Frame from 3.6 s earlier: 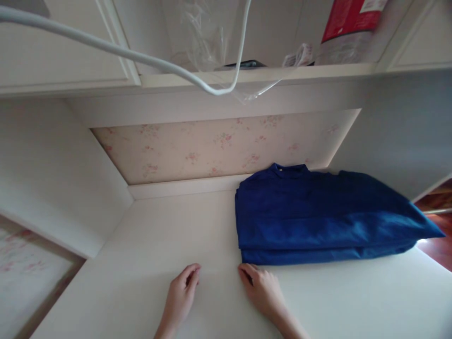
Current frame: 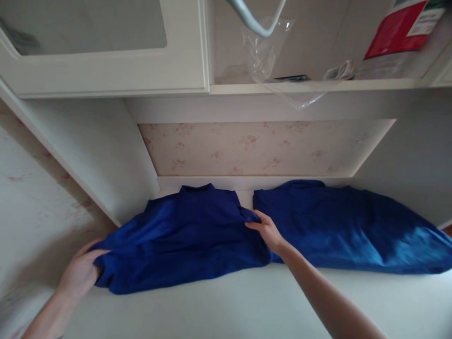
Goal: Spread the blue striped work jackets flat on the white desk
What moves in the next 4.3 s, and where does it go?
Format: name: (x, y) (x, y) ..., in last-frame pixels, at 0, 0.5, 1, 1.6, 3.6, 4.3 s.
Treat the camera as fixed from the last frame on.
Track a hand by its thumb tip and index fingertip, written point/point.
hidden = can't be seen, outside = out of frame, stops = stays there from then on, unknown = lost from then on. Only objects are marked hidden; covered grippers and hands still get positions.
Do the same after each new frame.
blue work jacket with reflective stripes: (187, 240) (195, 290) (191, 284) (191, 264) (91, 288) (91, 288)
blue work jacket with reflective stripes: (346, 228) (346, 228) (346, 228) (346, 228) (326, 281) (263, 243)
right hand: (247, 222)/(244, 217) outside unknown

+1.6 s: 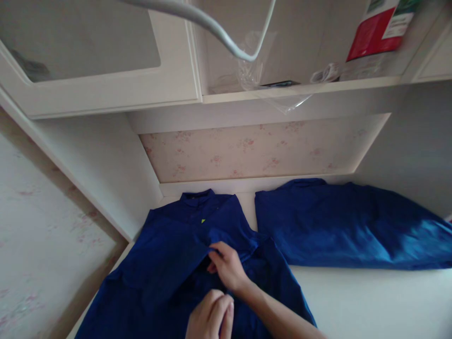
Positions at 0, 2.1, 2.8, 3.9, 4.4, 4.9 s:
blue work jacket with reflective stripes: (194, 268) (99, 297) stops
blue work jacket with reflective stripes: (346, 224) (327, 278) (260, 243) (200, 282) (203, 277) (205, 272)
left hand: (222, 302)/(232, 297) (253, 271)/(259, 270) (204, 233)/(203, 222) (131, 337)/(144, 311) unknown
right hand: (210, 250)/(205, 251) (381, 260)/(371, 248) (326, 200)/(325, 196) outside/(232, 337) unknown

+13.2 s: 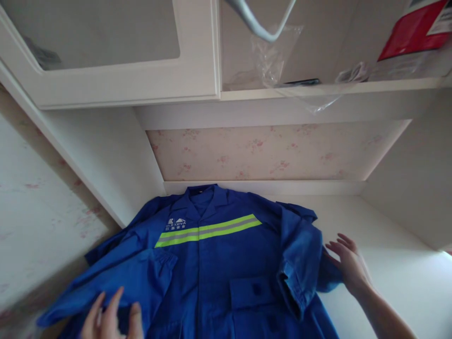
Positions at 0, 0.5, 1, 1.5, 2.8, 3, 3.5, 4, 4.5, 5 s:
blue work jacket with reflective stripes: hidden (213, 267) (212, 259) (208, 252) (210, 261) stops
right hand: (326, 241)/(329, 232) (315, 258)/(314, 263) unknown

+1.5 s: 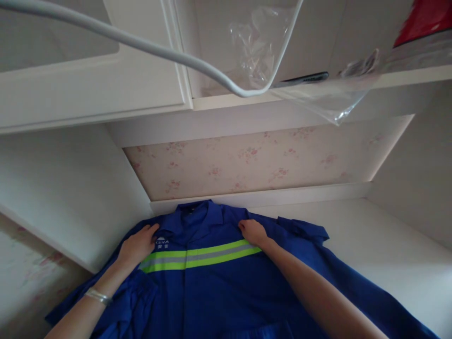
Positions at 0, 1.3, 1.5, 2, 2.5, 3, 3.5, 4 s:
blue work jacket with reflective stripes: (205, 287) (207, 303) stops
left hand: (154, 236)/(159, 226) (197, 328)/(202, 320) (198, 331)/(202, 321) (197, 333)/(202, 324) stops

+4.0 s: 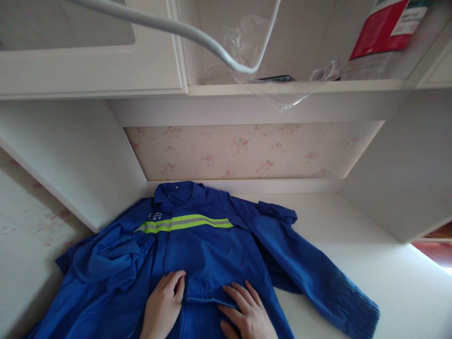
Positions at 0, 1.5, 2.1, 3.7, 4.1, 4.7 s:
blue work jacket with reflective stripes: (192, 264) (185, 269) (209, 263) (229, 281) hidden hidden
left hand: (182, 280)/(186, 276) (230, 277)/(230, 264) (315, 281)/(316, 286) (68, 256)/(66, 246) unknown
right hand: (222, 323)/(216, 307) (266, 249)/(269, 234) (316, 179)/(312, 181) unknown

